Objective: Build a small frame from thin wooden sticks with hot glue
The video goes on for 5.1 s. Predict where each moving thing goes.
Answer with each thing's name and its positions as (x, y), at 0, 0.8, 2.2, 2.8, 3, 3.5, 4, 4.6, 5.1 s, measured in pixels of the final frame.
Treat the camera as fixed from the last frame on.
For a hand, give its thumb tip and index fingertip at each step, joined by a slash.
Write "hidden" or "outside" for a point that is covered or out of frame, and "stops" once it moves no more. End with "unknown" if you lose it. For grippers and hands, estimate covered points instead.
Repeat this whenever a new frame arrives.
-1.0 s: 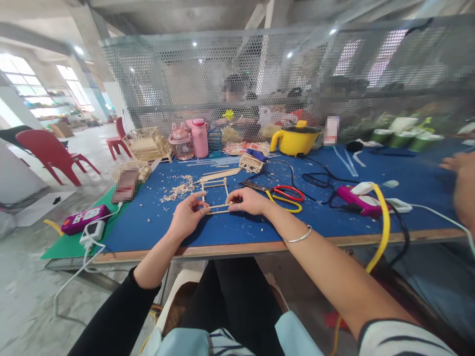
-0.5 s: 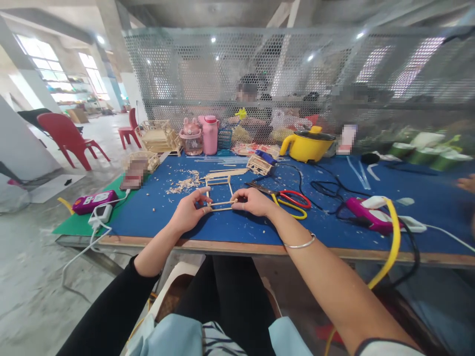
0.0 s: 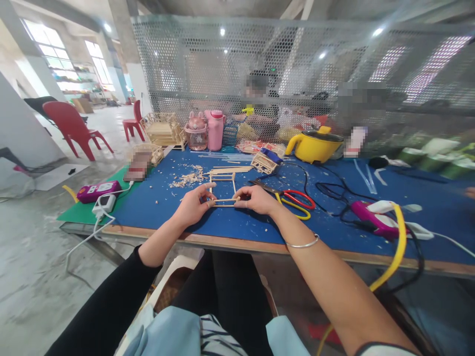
rectangular wooden stick frame: (223, 190) (224, 190) (229, 172) (228, 178) (228, 178) (224, 188) (225, 189) (226, 192) (229, 196)
short wooden crossbar stick: (224, 201) (223, 200) (229, 164) (229, 166) (230, 168) (222, 176) (219, 178) (224, 188) (226, 193)
left hand: (214, 202)/(216, 185) (213, 204)/(212, 178) (226, 160)/(229, 158) (227, 174)/(227, 164) (216, 179)/(222, 170) (211, 205)/(206, 182) (209, 205)/(206, 186) (210, 200)/(207, 182) (209, 200)/(207, 184)
right hand: (235, 206)/(234, 201) (234, 206)/(235, 202) (236, 166)/(231, 165) (234, 169)/(238, 164) (236, 170)/(239, 166) (231, 188)/(228, 183) (227, 179)/(227, 180) (226, 193)/(230, 197) (225, 197)/(232, 199)

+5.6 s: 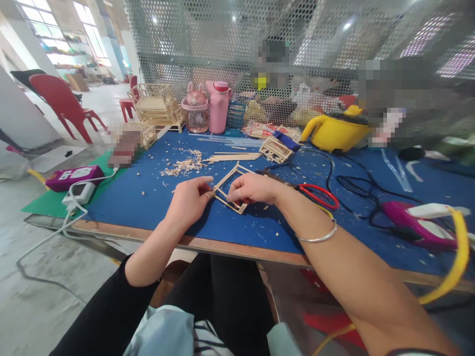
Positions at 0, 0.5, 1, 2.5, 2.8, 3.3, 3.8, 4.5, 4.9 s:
short wooden crossbar stick: (223, 194) (224, 194) (226, 199) (243, 179) (243, 168) (240, 186) (229, 199) (229, 203) (230, 204)
left hand: (213, 192)/(214, 180) (213, 192)/(217, 185) (212, 193)/(216, 190) (218, 210)/(222, 207) (218, 201)/(221, 199) (215, 207)/(213, 203) (218, 203)/(223, 197) (220, 203)/(223, 200) (222, 204)/(223, 201)
right hand: (228, 201)/(235, 202) (228, 202)/(233, 204) (221, 198)/(224, 201) (245, 184)/(244, 181) (248, 172)/(244, 171) (252, 191)/(246, 190) (244, 201)/(242, 206) (240, 205)/(241, 208) (243, 206)/(242, 208)

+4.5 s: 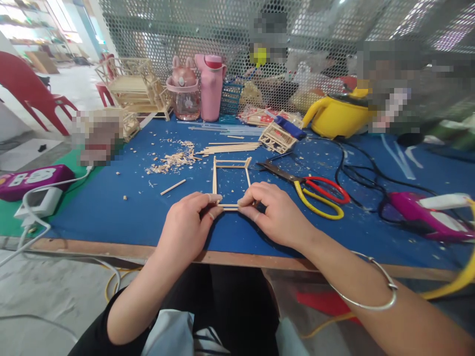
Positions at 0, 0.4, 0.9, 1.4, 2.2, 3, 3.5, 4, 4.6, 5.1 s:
right hand: (242, 207)/(244, 210) (246, 207)/(244, 211) (247, 209)/(245, 212) (253, 214)/(252, 202) (251, 213)/(250, 210) (250, 216)/(252, 213) (250, 213)/(250, 212) (255, 217)/(250, 206) (255, 212)/(251, 204) (253, 212)/(249, 202)

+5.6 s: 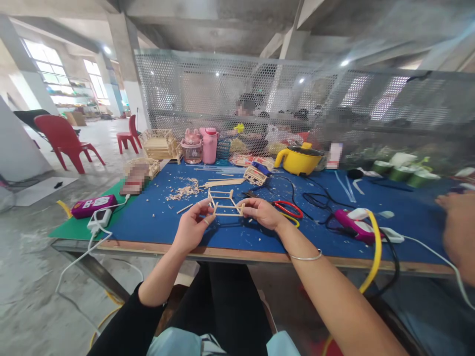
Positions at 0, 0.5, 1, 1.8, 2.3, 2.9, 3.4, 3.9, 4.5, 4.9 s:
rectangular wooden stick frame: (225, 204) (227, 201) (221, 201) (229, 198) (227, 198) (232, 196) (225, 194) (222, 202) (219, 202) (222, 199)
left hand: (213, 215)/(211, 200) (217, 217)/(216, 207) (218, 211)/(214, 204) (210, 200)/(218, 188) (202, 203)/(208, 185) (212, 201)/(216, 203) (208, 200)/(215, 201) (190, 201)/(201, 190) (211, 220)/(209, 213) (207, 212)/(204, 203)
right hand: (240, 211)/(237, 208) (245, 204)/(242, 202) (236, 221)/(236, 216) (234, 221)/(234, 218) (234, 221)/(234, 218) (232, 216)/(232, 216) (236, 219)/(236, 218) (254, 195)/(252, 198) (240, 200)/(238, 198) (241, 197)/(241, 200)

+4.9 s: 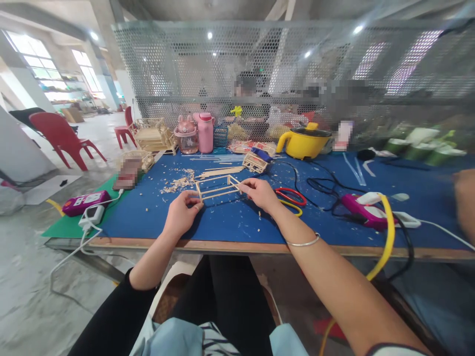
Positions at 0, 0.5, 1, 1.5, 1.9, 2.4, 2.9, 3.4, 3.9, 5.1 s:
rectangular wooden stick frame: (218, 189) (218, 188) (220, 194) (235, 192) (210, 178) (210, 187) (210, 185) (212, 183) (214, 197) (214, 196)
left hand: (202, 204)/(199, 195) (204, 204)/(201, 196) (199, 202)/(198, 186) (219, 212)/(226, 212) (206, 196)/(210, 195) (208, 205)/(212, 203) (210, 206)/(212, 203) (195, 199)/(182, 182) (201, 213)/(200, 198) (205, 208)/(208, 210)
right hand: (238, 185)/(239, 189) (237, 190)/(239, 190) (240, 187)/(243, 188) (242, 171)/(243, 172) (247, 161)/(244, 169) (213, 210)/(213, 207) (214, 209)/(217, 209) (225, 205)/(223, 206) (233, 211)/(230, 211) (225, 212)/(227, 212)

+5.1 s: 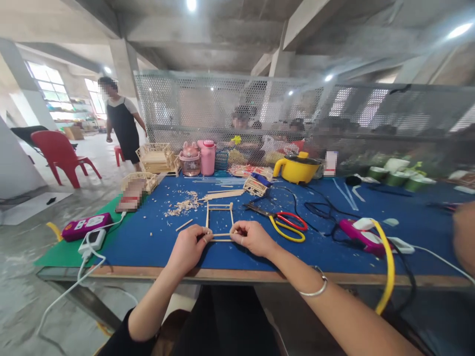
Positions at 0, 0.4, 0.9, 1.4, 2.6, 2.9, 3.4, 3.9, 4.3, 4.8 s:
short wooden crossbar stick: (220, 235) (220, 237) (220, 238) (217, 237) (216, 226) (215, 233) (216, 233) (219, 235) stops
left hand: (211, 234)/(214, 236) (210, 239)/(210, 224) (209, 238)/(211, 228) (207, 237)/(210, 232) (207, 234)/(209, 229) (207, 233)/(209, 230) (208, 233)/(210, 231) stops
right hand: (231, 238)/(232, 239) (231, 239)/(233, 236) (226, 234)/(225, 235) (223, 237)/(224, 238) (224, 229)/(222, 232) (223, 234)/(221, 238) (224, 233)/(223, 238) (226, 234)/(222, 231) (232, 242)/(231, 240) (231, 242)/(231, 239)

